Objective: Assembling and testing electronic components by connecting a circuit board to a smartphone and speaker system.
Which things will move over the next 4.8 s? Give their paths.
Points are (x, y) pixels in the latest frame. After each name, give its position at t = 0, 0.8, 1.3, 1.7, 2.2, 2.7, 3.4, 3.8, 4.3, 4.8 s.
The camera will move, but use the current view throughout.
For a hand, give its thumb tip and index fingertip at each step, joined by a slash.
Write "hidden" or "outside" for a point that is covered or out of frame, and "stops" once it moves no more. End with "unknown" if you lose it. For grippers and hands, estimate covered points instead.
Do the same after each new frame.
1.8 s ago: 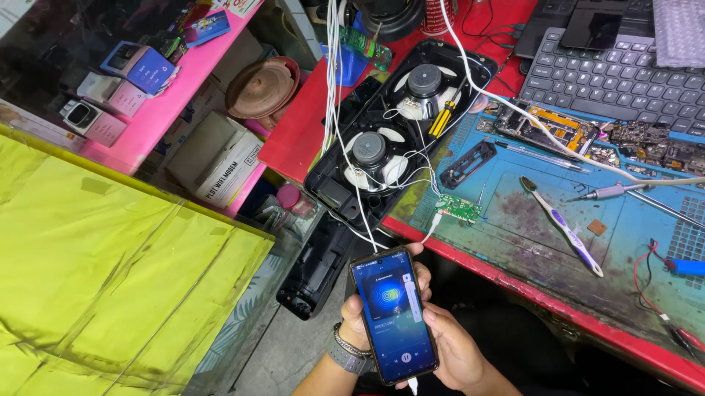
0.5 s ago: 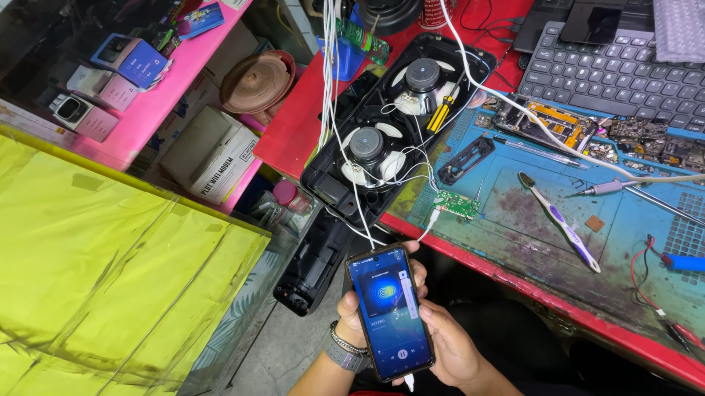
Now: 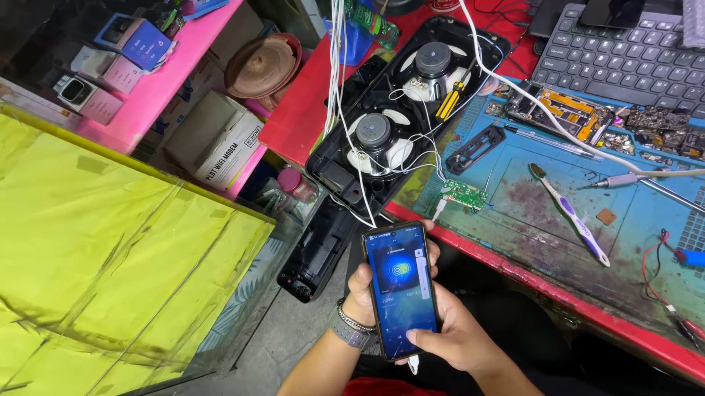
left hand: (365, 271)/(430, 227) (366, 269)/(435, 227) (365, 272)/(435, 230) (362, 274)/(433, 229) (362, 271)/(432, 229) (445, 225)/(433, 209) (445, 212)/(443, 186) stops

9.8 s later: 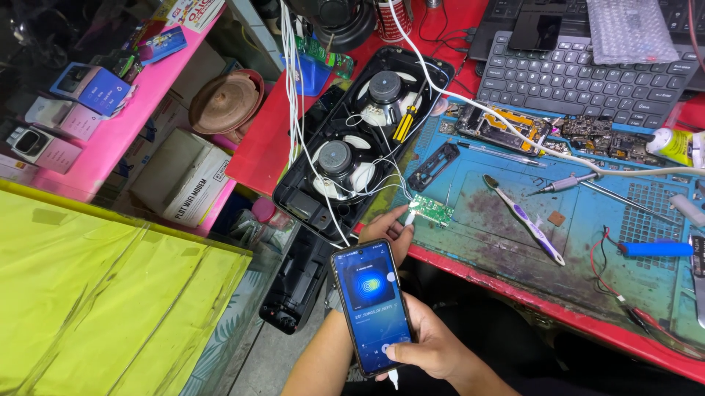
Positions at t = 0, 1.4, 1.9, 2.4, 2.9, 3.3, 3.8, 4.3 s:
black smartphone with lit screen: (372, 308) (370, 319) (372, 319) (375, 316) (387, 308) stops
small green circuit board: (432, 210) (367, 190) (431, 211) stops
yellow and black screwdriver: (405, 124) (405, 124) (405, 124) (405, 124) (416, 112) (379, 90) (339, 114) (332, 93)
white USB power cable: (410, 220) (378, 212) (409, 220) stops
left hand: (411, 227)/(408, 204) (375, 217)/(388, 202) (411, 229)/(407, 209) (414, 216)/(405, 199) (414, 126)/(399, 127) (379, 98)/(365, 99) (333, 125)/(322, 118) (328, 102)/(317, 103)
right hand: (382, 348)/(368, 293) (382, 358)/(362, 304) (384, 360)/(364, 304) (388, 357)/(371, 300) (403, 351)/(381, 292) (403, 357)/(381, 294) (397, 359)/(378, 294) (401, 353)/(381, 290)

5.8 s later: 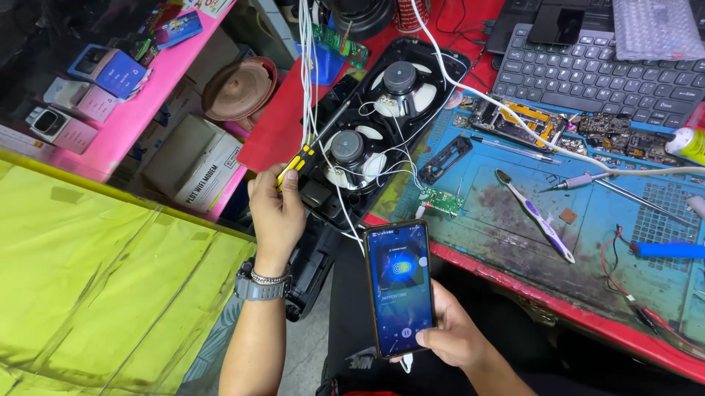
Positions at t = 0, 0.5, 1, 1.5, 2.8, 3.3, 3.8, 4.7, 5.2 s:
black smartphone with lit screen: (401, 288) (398, 290) (399, 290) (400, 292) (388, 290) stops
left hand: (291, 174)/(290, 169) (289, 174)/(288, 170) (291, 177)/(290, 171) (290, 181)/(289, 176) (298, 158)/(296, 151) (345, 186)/(328, 188) (297, 183)/(294, 177) (327, 171)/(331, 166) (324, 169)/(328, 169)
right hand: (414, 337)/(396, 276) (409, 334)/(396, 273) (402, 331)/(395, 274) (409, 336)/(396, 275) (393, 325)/(386, 276) stops

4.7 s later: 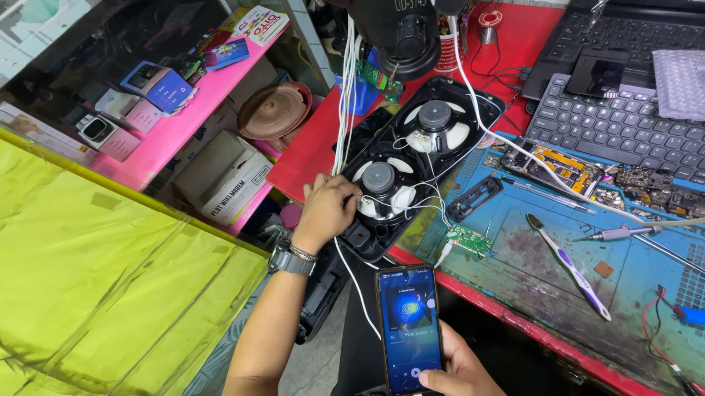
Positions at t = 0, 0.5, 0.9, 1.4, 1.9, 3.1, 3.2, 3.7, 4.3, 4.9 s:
black smartphone with lit screen: (410, 330) (411, 329) (412, 330) (409, 330) (410, 331) (418, 337) (418, 339) (425, 340) (424, 337) (425, 320)
small green circuit board: (469, 240) (469, 240) (469, 240) (469, 240) (469, 240) (469, 240) (469, 240) (468, 232) (400, 202) (374, 197)
white USB power cable: (444, 253) (444, 253) (444, 253) (444, 253) (444, 253) (444, 253) (444, 253) (428, 246) (403, 235) (384, 226)
left hand: (356, 199)/(361, 195) (353, 197)/(357, 198) (358, 201)/(357, 200) (367, 205)/(359, 195) (361, 195)/(363, 186) (445, 254)/(453, 227) (460, 264)/(468, 229) (454, 243)/(467, 219) (401, 214)/(400, 188) (377, 208)/(373, 186)
right hand: (413, 368)/(410, 315) (415, 368)/(412, 313) (415, 371)/(408, 314) (413, 370)/(407, 314) (415, 366)/(406, 314) (431, 380)/(406, 322) (432, 384)/(410, 323) (438, 387)/(412, 324) (433, 379)/(414, 317) (425, 357)/(420, 305)

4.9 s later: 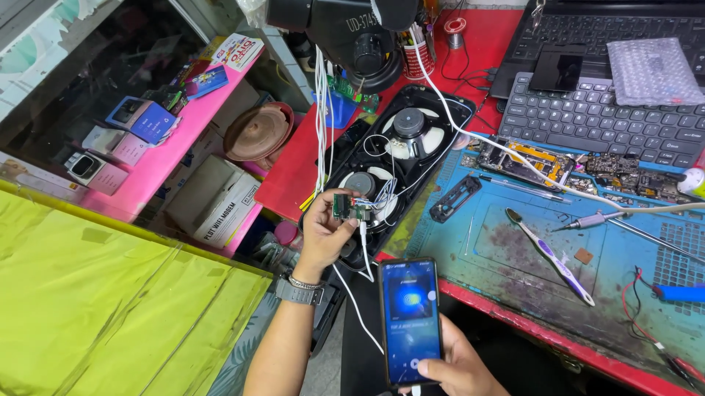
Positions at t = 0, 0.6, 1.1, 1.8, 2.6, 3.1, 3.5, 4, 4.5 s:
black smartphone with lit screen: (411, 321) (447, 290) (464, 266) stops
small green circuit board: (351, 207) (350, 209) (324, 207) (315, 209) (379, 229) (379, 226) (379, 228) (383, 230) (365, 228)
white USB power cable: (363, 233) (367, 235) (345, 231) (336, 234) (398, 263) (397, 268) (395, 271) (401, 272) (404, 274)
white phone charging cable: (415, 390) (416, 342) (430, 315) (402, 325) stops
left hand: (355, 217)/(349, 196) (356, 221)/(346, 198) (333, 217)/(320, 199) (323, 222)/(309, 201) (382, 240)/(371, 220) (386, 237)/(372, 219) (386, 241)/(371, 220) (385, 243)/(374, 219) (369, 241)/(359, 215)
right hand: (413, 358)/(408, 308) (436, 310)/(444, 284) (447, 309)/(444, 291) (414, 363)/(440, 366) (383, 257)/(386, 246) (389, 256)/(385, 254) (384, 255)/(384, 258) (393, 258)/(388, 260) (392, 267)/(393, 264)

